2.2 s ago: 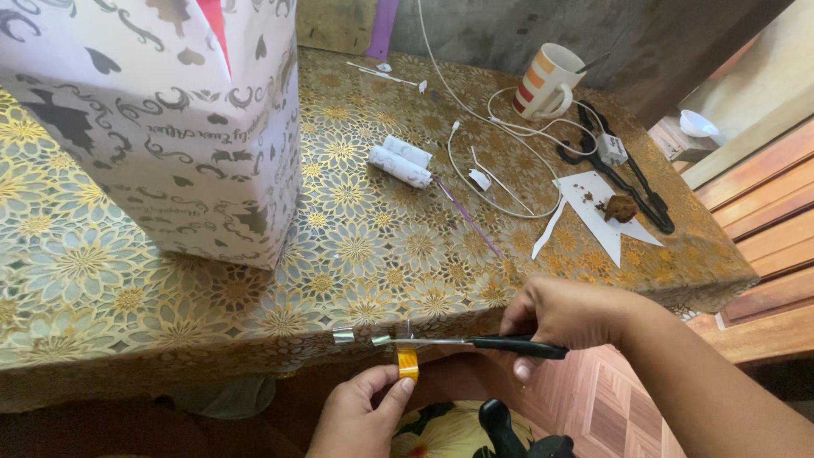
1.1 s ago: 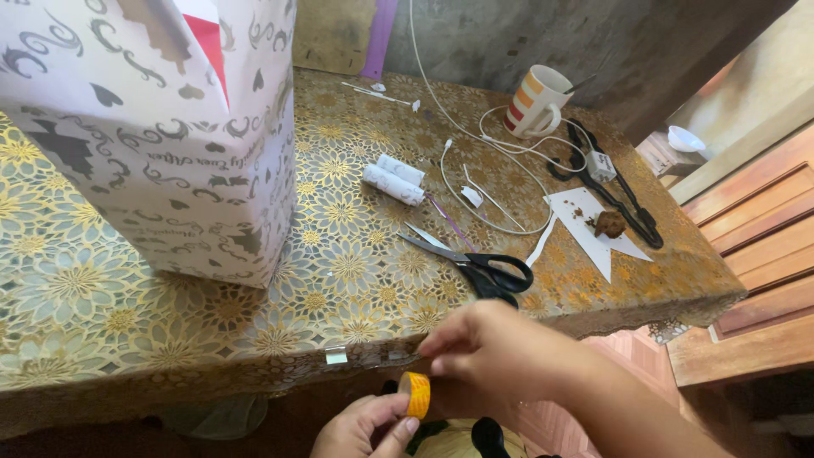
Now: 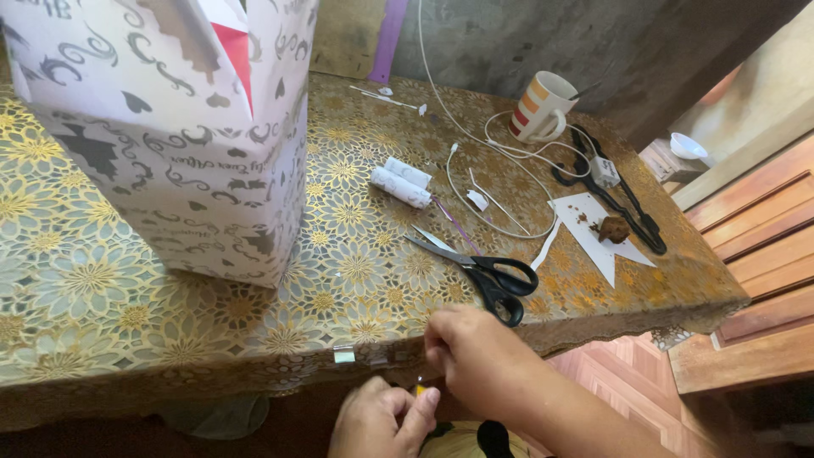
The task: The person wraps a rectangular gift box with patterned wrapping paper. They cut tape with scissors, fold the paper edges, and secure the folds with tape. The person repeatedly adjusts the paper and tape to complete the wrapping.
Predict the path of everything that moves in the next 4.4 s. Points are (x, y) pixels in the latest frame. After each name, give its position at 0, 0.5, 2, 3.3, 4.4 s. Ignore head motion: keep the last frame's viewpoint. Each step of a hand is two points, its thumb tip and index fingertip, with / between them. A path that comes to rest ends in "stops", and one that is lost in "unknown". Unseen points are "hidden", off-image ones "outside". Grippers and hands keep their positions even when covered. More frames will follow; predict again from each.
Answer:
black-handled scissors: (481, 267) (481, 267) (482, 268) (515, 367) (498, 368)
small yellow tape roll: (420, 391) (431, 376) (427, 379) (424, 380) (427, 387)
left hand: (433, 401)/(422, 410) (438, 395)/(429, 386) (430, 397)/(423, 385) (425, 400)/(424, 387) (429, 402)/(429, 389)
right hand: (436, 356)/(437, 353) (440, 329)/(436, 324) (517, 294)/(498, 274) (546, 416)/(537, 375) (533, 409)/(527, 375)

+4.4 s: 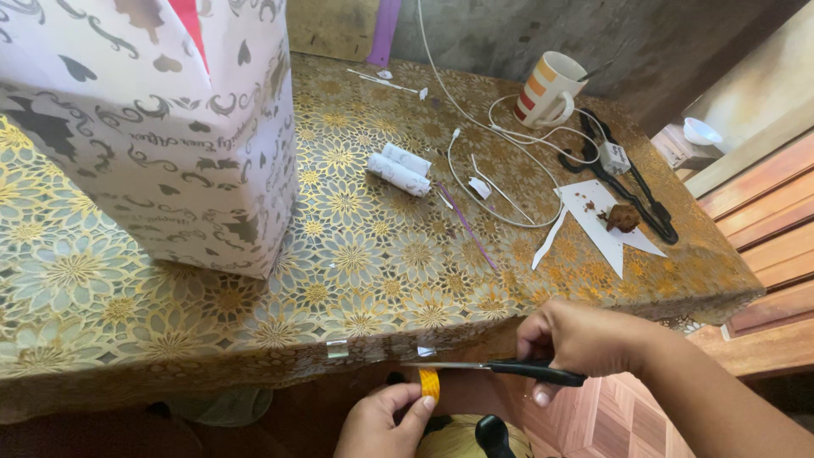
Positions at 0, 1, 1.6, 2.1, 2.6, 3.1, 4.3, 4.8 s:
black-handled scissors: (502, 366) (486, 255) stops
small yellow tape roll: (429, 383) (429, 391) (429, 396) (413, 376) (342, 365) (275, 399) (271, 369) (278, 346)
left hand: (430, 399)/(430, 385) (426, 423)/(431, 398) (428, 421)/(431, 396) (420, 404)/(420, 380) (332, 397)/(300, 367) (270, 409)/(277, 436) (260, 345)/(296, 381) (277, 360)/(307, 347)
right hand: (539, 409)/(533, 373) (467, 372)/(450, 357) (442, 389)/(443, 380) (441, 387)/(432, 384) (355, 395)/(345, 372) (287, 426)/(260, 399) (294, 387)/(286, 342) (286, 350)/(296, 345)

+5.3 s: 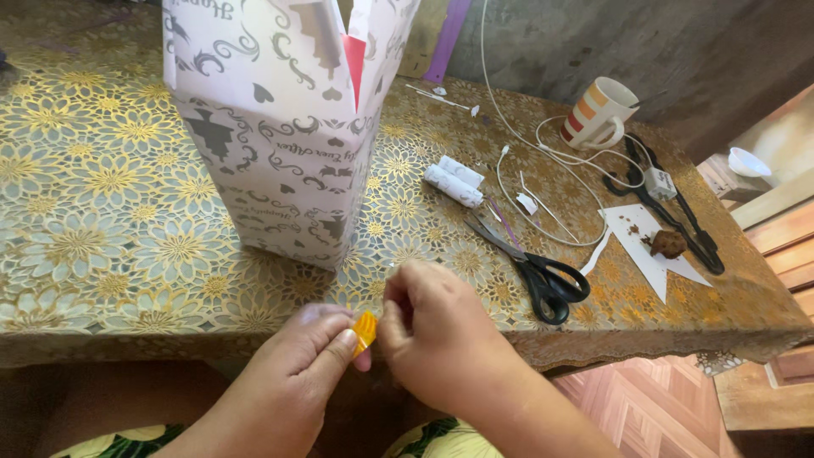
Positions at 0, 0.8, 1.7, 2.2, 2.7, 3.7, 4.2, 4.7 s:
small yellow tape roll: (364, 331) (340, 342) (363, 360) (357, 364) (346, 387) (378, 388) (381, 361) (379, 357)
left hand: (352, 337)/(360, 356) (356, 351)/(339, 332) (358, 344)/(355, 347) (337, 345)/(334, 331) (340, 369)/(329, 357) (397, 361)/(387, 370) (393, 355)/(395, 357) (388, 356)/(391, 352)
right hand: (385, 307)/(396, 303) (373, 329)/(385, 342) (369, 313)/(359, 314) (364, 342)/(360, 335) (367, 361)/(363, 356) (378, 337)/(383, 333) (379, 325)/(379, 316) (370, 322)/(383, 303)

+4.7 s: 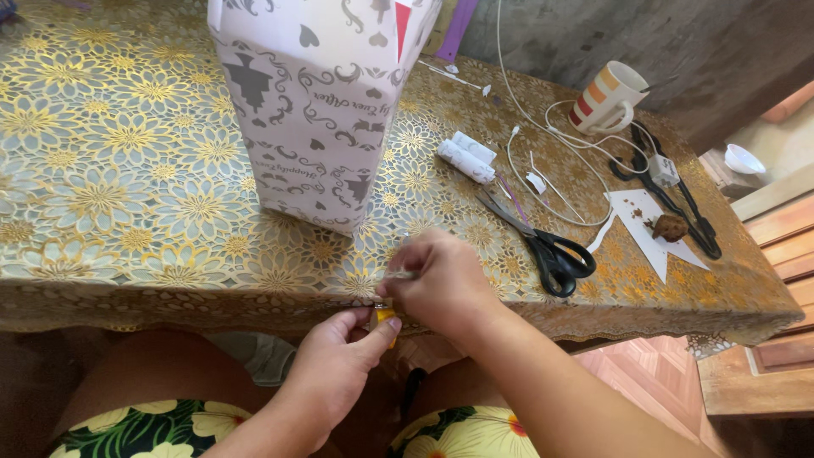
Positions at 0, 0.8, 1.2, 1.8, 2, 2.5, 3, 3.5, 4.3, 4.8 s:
black-handled scissors: (539, 239) (538, 242) (535, 239) (516, 338) (501, 332) (472, 326) (494, 334) (552, 234) (584, 234) (584, 234)
small yellow tape roll: (387, 324) (383, 331) (376, 339) (382, 340) (382, 341) (382, 340) (396, 399) (156, 204) stops
gift box in white patterned wrapping paper: (315, 102) (315, 102) (315, 102) (315, 102) (315, 102) (315, 102) (315, 102) (315, 102) (373, 86) (415, 127)
curled scrap of white wrapping paper: (467, 156) (467, 156) (470, 157) (446, 153) (446, 153) (446, 153) (446, 153) (446, 153) hidden hidden
left hand: (396, 323)/(397, 320) (385, 325)/(389, 332) (379, 330)/(386, 337) (384, 332)/(387, 349) (383, 332)/(388, 347) (385, 331)/(390, 342) (403, 425)/(399, 396) (173, 234)/(148, 186) (357, 152)/(305, 69) (360, 154)/(265, 31)
right hand: (380, 289)/(393, 271) (557, 273)/(559, 248) (561, 276)/(558, 260) (539, 381)/(531, 356) (524, 370)/(528, 358) (496, 359)/(497, 346) (545, 390)/(511, 349) (562, 265)/(577, 246) (396, 158)/(409, 104) (526, 154)/(507, 100)

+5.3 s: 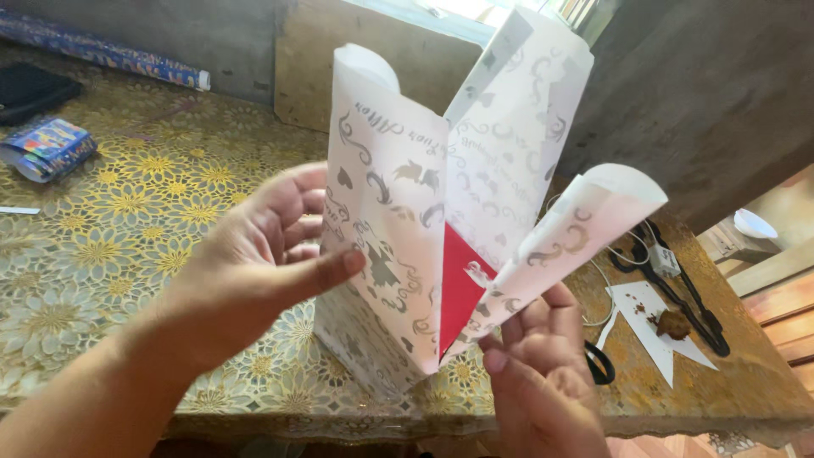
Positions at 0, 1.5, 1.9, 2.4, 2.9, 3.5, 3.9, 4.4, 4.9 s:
gift box in white patterned wrapping paper: (420, 267) (446, 306) (439, 285) (375, 249) (380, 253) (362, 240) (374, 244) (382, 259) (394, 249)
left hand: (350, 264)/(359, 183) (370, 313)/(339, 244) (366, 275)/(313, 233) (254, 218)/(232, 205) (352, 255)/(319, 189) (339, 247)/(313, 201) (339, 231)/(306, 184) (360, 256)/(326, 210) (361, 229)/(308, 161)
right hand: (500, 361)/(515, 270) (481, 238)/(447, 189) (528, 278)/(516, 246) (452, 282)/(464, 249) (415, 270)/(455, 237) (397, 276)/(389, 247) (357, 139)/(385, 126) (386, 181)/(421, 158) (393, 158)/(437, 147)

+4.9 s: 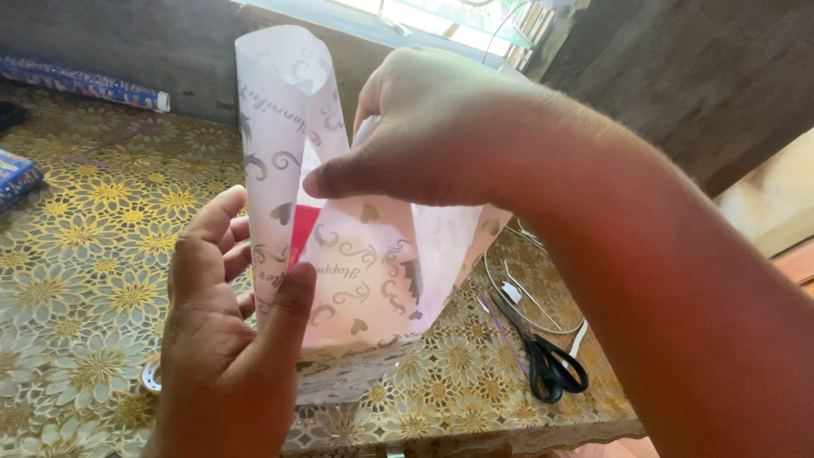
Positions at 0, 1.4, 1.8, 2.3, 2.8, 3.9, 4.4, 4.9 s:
gift box in white patterned wrapping paper: (356, 274) (348, 272) (357, 273) (358, 266) (314, 295) (311, 304) (272, 307) (292, 299)
left hand: (306, 268)/(247, 195) (260, 331)/(284, 348) (263, 332)/(284, 347) (268, 348)/(223, 312) (231, 409)/(226, 347) (275, 409)/(205, 319) (217, 365)/(150, 280) (226, 361)/(181, 293)
right hand: (339, 188)/(388, 172) (337, 405)/(323, 357) (324, 388)/(318, 348) (358, 351)/(343, 323) (365, 312)/(305, 324) (362, 326)/(315, 334) (346, 393)/(365, 252) (292, 351)/(348, 285)

